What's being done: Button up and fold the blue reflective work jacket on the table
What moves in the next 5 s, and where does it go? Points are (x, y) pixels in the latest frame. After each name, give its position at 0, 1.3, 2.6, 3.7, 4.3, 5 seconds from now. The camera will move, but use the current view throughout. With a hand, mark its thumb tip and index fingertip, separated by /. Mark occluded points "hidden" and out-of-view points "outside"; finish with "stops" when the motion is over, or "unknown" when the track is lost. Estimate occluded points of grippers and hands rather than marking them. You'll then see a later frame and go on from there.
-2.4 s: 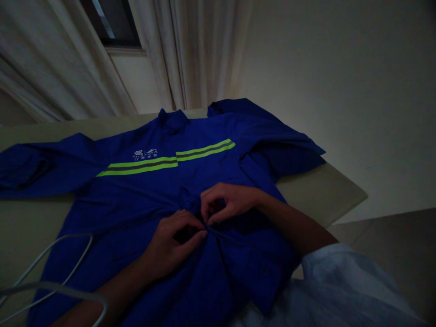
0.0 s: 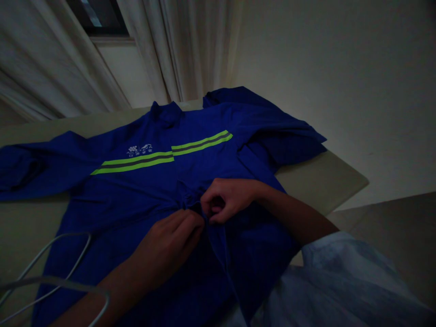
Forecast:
blue work jacket with reflective stripes: (180, 193) (181, 195) (180, 192) (178, 193) (178, 198) (177, 181)
left hand: (199, 228)/(206, 229) (201, 222)/(203, 219) (202, 214)/(193, 217) (198, 210)/(192, 211) (196, 238)/(205, 227) (193, 211)/(201, 198)
right hand: (213, 225)/(212, 221) (208, 228)/(212, 225) (203, 228)/(205, 227) (202, 237)/(204, 242) (199, 205)/(189, 187) (168, 115)/(174, 101)

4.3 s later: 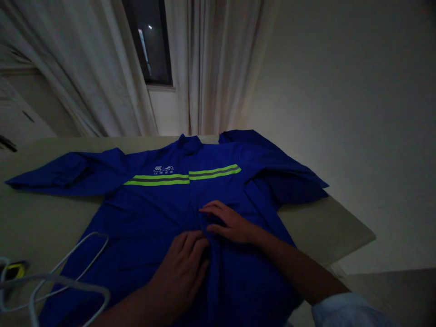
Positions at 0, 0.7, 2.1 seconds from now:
blue work jacket with reflective stripes: (191, 216) (188, 202) (204, 215)
left hand: (200, 259)/(209, 249) (198, 234)/(207, 222) (196, 232)/(202, 222)
right hand: (207, 226)/(201, 209) (192, 146)/(198, 136) (291, 154)/(296, 142)

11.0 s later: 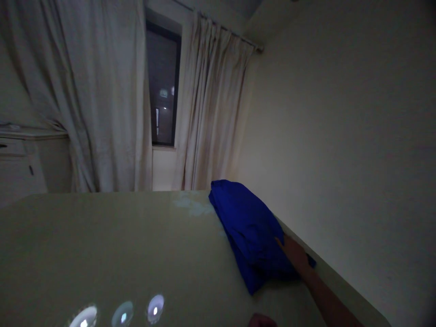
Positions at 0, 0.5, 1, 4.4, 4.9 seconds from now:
blue work jacket with reflective stripes: hidden hidden hidden (170, 269) (203, 291)
blue work trousers: (252, 232) (228, 241) (187, 256) (90, 234) (90, 234)

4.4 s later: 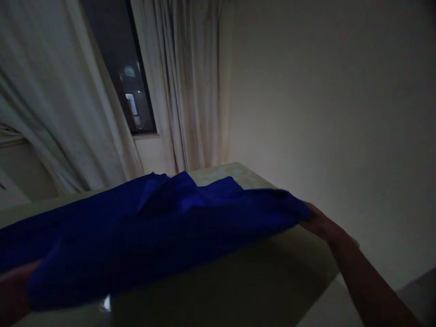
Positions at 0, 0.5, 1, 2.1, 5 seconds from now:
blue work jacket with reflective stripes: (170, 243) (204, 253) (191, 252) (205, 249) (201, 285)
right hand: (290, 215)/(281, 203) (224, 210)/(224, 201) (165, 155)/(164, 143) (213, 199)/(211, 196) outside/(236, 310)

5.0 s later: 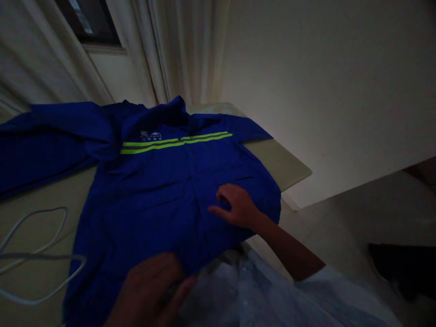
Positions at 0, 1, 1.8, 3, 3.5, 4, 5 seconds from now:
blue work jacket with reflective stripes: (185, 189) (185, 186) (188, 182) (185, 178) (184, 176) (185, 178) (188, 181)
right hand: (207, 210)/(212, 202) (199, 204)/(200, 190) (207, 200)/(206, 200) (206, 199)/(203, 197) (205, 193)/(204, 194) (206, 188)/(209, 190) (200, 176)/(200, 173)

